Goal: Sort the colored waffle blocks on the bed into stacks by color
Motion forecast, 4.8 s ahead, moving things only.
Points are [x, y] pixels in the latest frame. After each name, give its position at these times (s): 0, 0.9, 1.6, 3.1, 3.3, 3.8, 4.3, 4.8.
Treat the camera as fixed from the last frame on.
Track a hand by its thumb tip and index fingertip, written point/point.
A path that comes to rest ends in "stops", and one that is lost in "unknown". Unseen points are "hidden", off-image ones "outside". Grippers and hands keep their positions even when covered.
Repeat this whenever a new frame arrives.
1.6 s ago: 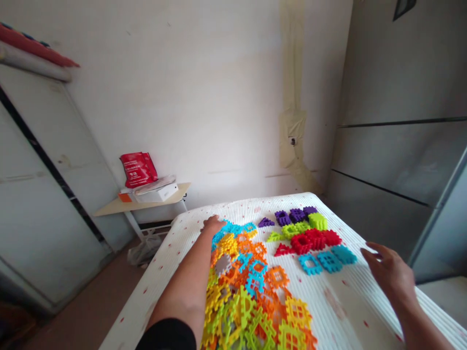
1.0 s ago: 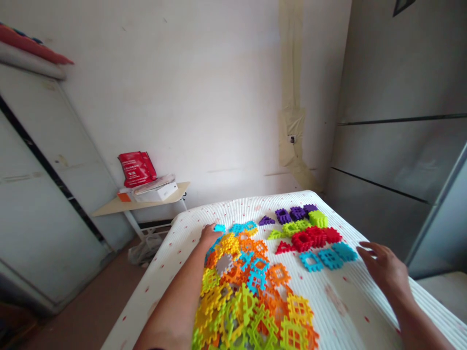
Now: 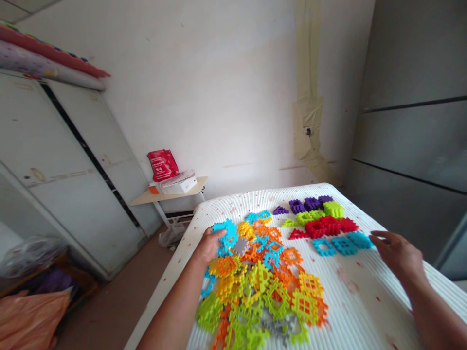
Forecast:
solid blue waffle block: [226, 234] [247, 265] stops
blue window waffle block: [263, 216] [263, 216] [263, 216] [268, 214] [270, 214] [250, 227] [221, 256] [224, 268]
left hand: [227, 231]/[229, 228] [233, 233]/[234, 223] [256, 211]/[254, 209] [270, 223]/[268, 219] [271, 229]/[271, 223] [252, 237]/[259, 220] [239, 277]/[247, 251] [226, 269]/[232, 258]
right hand: [371, 236]/[370, 237] [371, 238]/[371, 239] [372, 236]/[371, 236] [372, 235]/[369, 235] [372, 234]/[369, 234] [370, 232]/[366, 233] [355, 236]/[352, 235] [353, 234]/[350, 233]

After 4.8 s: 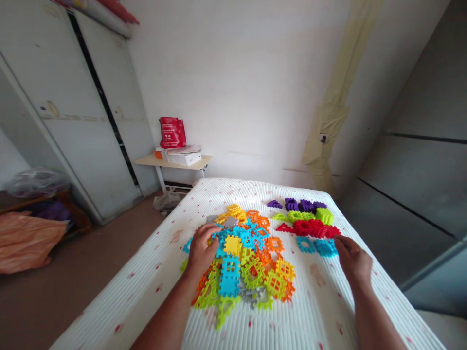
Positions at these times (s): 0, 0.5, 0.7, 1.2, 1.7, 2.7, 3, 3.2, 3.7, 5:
blue window waffle block: [214, 236] [216, 232] [216, 234] [214, 242] [211, 243] [252, 255] [253, 256] [255, 255] [306, 241] [304, 243]
left hand: [216, 238]/[222, 230] [224, 248]/[225, 236] [224, 248]/[223, 240] [217, 241]/[217, 240] [218, 239]/[218, 239] [251, 261]/[244, 265] [248, 260]/[246, 265] [247, 258]/[246, 265] [227, 247]/[229, 250] [226, 246]/[228, 250]
right hand: [336, 239]/[333, 239] [337, 240]/[334, 238] [336, 239]/[333, 237] [330, 239]/[327, 237] [318, 239]/[315, 238] [251, 273]/[256, 249] [253, 272]/[257, 249] [255, 270]/[258, 247] [300, 241]/[307, 237] [303, 246]/[306, 243]

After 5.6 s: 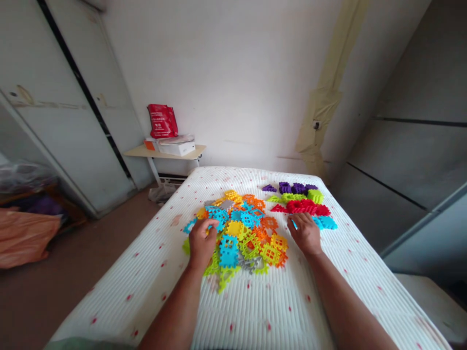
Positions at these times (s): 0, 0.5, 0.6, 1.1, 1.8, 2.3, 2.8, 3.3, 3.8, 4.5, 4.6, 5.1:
lime green square waffle block: hidden hidden hidden hidden [223, 233] [224, 233] [224, 228] [224, 225] [252, 236] [253, 237] [253, 237] [292, 194]
left hand: [213, 225]/[217, 224] [217, 230]/[223, 229] [218, 230]/[223, 229] [212, 232]/[221, 234] [222, 237]/[222, 236] [223, 233]/[224, 232] [218, 224]/[220, 224] [217, 224]/[219, 221] [241, 237]/[248, 233] [245, 242]/[252, 239] [245, 241]/[252, 239] [233, 233]/[239, 230]
right hand: [289, 219]/[288, 221] [279, 226]/[277, 226] [273, 231]/[270, 230] [249, 260]/[248, 251] [251, 255]/[250, 246] [251, 256]/[250, 246] [251, 256]/[250, 246] [251, 254]/[250, 245] [256, 242]/[253, 234] [254, 244]/[255, 235] [254, 245]/[255, 234] [291, 195]/[298, 194]

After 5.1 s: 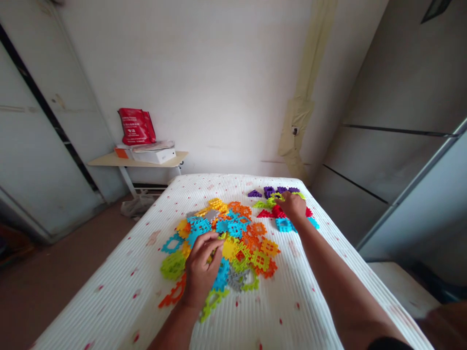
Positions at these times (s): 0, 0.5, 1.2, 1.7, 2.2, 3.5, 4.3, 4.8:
small lime green waffle block: hidden hidden [208, 247] [211, 246] [219, 239] [229, 243] [250, 214] [259, 202]
left hand: [218, 247]/[224, 243] [212, 245]/[217, 242] [183, 237]/[187, 232] [212, 245]/[216, 240] [217, 245]/[216, 235] [222, 247]/[224, 238] [230, 226]/[234, 231] [253, 202]/[256, 205]
right hand: [276, 199]/[282, 198] [272, 201]/[277, 199] [254, 225]/[255, 231] [257, 240]/[257, 244] [256, 240]/[256, 245] [240, 244]/[234, 239] [262, 243]/[257, 239] [273, 238]/[269, 242]

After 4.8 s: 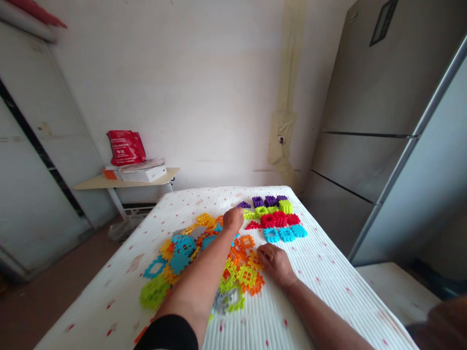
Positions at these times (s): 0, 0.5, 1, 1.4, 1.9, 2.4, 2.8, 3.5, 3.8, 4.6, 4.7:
lime green open-frame waffle block: hidden hidden hidden hidden hidden hidden [227, 256] [233, 260] [232, 262] [232, 263] [231, 267]
left hand: [240, 215]/[243, 217] [240, 216]/[242, 218] [241, 215]/[243, 218] [240, 211]/[243, 211] [215, 269]/[221, 264] [225, 267]/[228, 270] [218, 261]/[219, 268] [227, 268]/[228, 277] [228, 270]/[232, 265] [225, 265]/[230, 263] [222, 262]/[228, 260]
right hand: [260, 251]/[256, 256] [259, 250]/[256, 254] [259, 249]/[256, 255] [264, 246]/[260, 249] [263, 246]/[260, 249] [263, 246]/[260, 250] [262, 246]/[259, 249] [245, 265]/[241, 257] [244, 265]/[237, 257] [249, 265]/[236, 256] [248, 262]/[238, 253]

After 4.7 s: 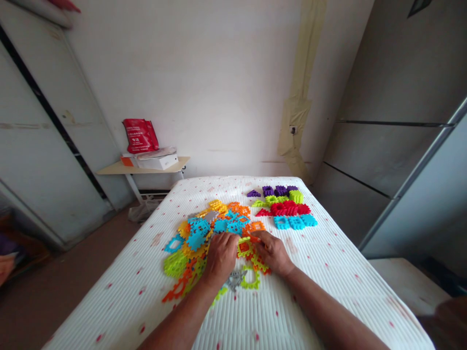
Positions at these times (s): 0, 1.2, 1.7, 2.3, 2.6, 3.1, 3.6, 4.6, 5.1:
lime green open-frame waffle block: [244, 247] [250, 241] [255, 235] [272, 196] stops
lime green four-pane waffle block: [259, 258] [259, 258] [259, 258] [259, 258] [259, 258] [259, 258] [259, 258] [258, 257] [265, 240]
left hand: [235, 243]/[241, 241] [242, 248]/[246, 232] [247, 242]/[251, 231] [269, 200]/[267, 192] [270, 201]/[268, 193] [268, 200]/[269, 191] [223, 223]/[227, 223] [186, 234]/[186, 232] [185, 235]/[185, 232]
right hand: [259, 245]/[250, 236] [258, 244]/[255, 235] [265, 235]/[261, 230] [286, 236]/[282, 239] [285, 236]/[281, 238] [285, 237]/[280, 238] [276, 249]/[273, 245] [263, 262]/[255, 260] [272, 238]/[267, 239]

